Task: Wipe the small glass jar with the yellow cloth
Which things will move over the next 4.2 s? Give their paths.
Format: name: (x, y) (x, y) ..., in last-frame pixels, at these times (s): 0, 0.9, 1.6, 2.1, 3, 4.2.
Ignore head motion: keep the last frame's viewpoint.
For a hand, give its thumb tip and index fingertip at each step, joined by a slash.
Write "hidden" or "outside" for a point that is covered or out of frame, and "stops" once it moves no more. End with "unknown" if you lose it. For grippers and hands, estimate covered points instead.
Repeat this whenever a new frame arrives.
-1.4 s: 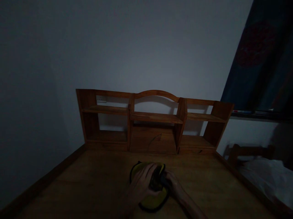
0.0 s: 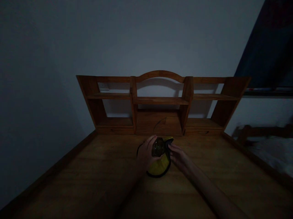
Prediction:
small glass jar: (158, 147) (160, 150) (160, 149) (160, 152) (161, 156) (159, 153)
left hand: (161, 154)/(157, 137) (162, 156)/(160, 140) (165, 157)/(161, 140) (167, 163)/(161, 143) (167, 167)/(165, 145) (165, 161)/(159, 141)
right hand: (169, 147)/(167, 145) (169, 147)/(168, 140) (170, 152)/(168, 144) (167, 151)/(166, 150) (164, 153)/(163, 149) (165, 151)/(163, 145)

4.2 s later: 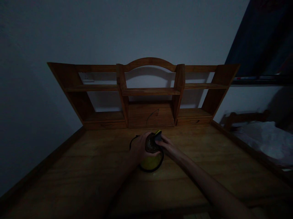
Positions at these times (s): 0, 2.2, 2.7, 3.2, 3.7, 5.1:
left hand: (157, 151)/(151, 133) (157, 156)/(157, 138) (156, 156)/(156, 138) (156, 156)/(156, 138) (157, 154)/(156, 134) (155, 147)/(150, 131)

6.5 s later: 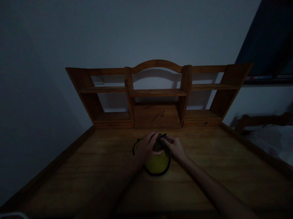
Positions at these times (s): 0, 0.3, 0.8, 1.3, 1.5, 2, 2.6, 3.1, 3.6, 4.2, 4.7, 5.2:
yellow cloth with dark edging: (155, 158) (155, 158) (155, 159) (154, 157) (154, 158) (154, 161) (156, 162) (154, 161) (154, 163) (153, 165) stops
left hand: (162, 150)/(159, 133) (164, 154)/(164, 137) (163, 151)/(161, 135) (161, 146)/(155, 130) (161, 148)/(158, 132) (163, 151)/(162, 135) (163, 150)/(160, 133) (162, 150)/(160, 133) (162, 149)/(158, 132) (162, 150)/(157, 131) (162, 151)/(160, 133) (162, 151)/(161, 134)

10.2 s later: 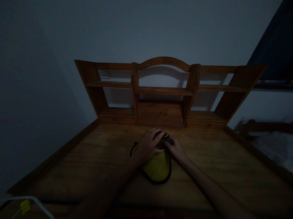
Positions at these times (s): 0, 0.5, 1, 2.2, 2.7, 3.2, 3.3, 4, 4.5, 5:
yellow cloth with dark edging: (155, 162) (155, 162) (155, 162) (156, 162) (157, 159) stops
left hand: (164, 149)/(166, 132) (164, 149)/(165, 133) (164, 149)/(165, 132) (164, 150)/(166, 134) (165, 151)/(169, 134) (167, 153)/(168, 133) (168, 154)/(167, 133) (166, 150)/(164, 132) (165, 152)/(165, 133) (167, 153)/(166, 134)
right hand: (165, 141)/(162, 137) (164, 140)/(163, 141) (164, 141)/(161, 140) (162, 142)/(161, 140) (167, 140)/(164, 133) (169, 140)/(166, 135) (169, 140)/(166, 136) (169, 141)/(166, 131) (165, 141)/(163, 134) (165, 140)/(163, 137)

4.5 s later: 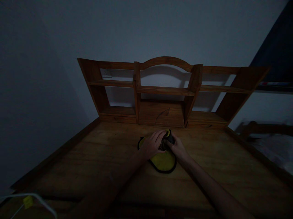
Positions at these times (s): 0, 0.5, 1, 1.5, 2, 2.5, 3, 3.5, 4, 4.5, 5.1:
small glass jar: (163, 143) (163, 145) (162, 144) (161, 141) (162, 143) (161, 141) (162, 143) (160, 138) (161, 140) (159, 137) (161, 142)
left hand: (166, 152)/(167, 132) (168, 152)/(168, 134) (167, 152)/(167, 133) (164, 149)/(164, 131) (166, 150)/(165, 132) (165, 148)/(163, 130) (164, 151)/(166, 132) (163, 147)/(161, 129) (165, 150)/(165, 132) (163, 145)/(161, 128) (165, 149)/(165, 133)
right hand: (166, 140)/(165, 133) (166, 140)/(164, 136) (166, 139)/(165, 143) (165, 142)/(162, 138) (167, 138)/(164, 140) (164, 141)/(162, 139) (165, 139)/(164, 142) (167, 139)/(163, 143) (165, 142)/(163, 140) (165, 138)/(165, 139) (164, 142)/(162, 138)

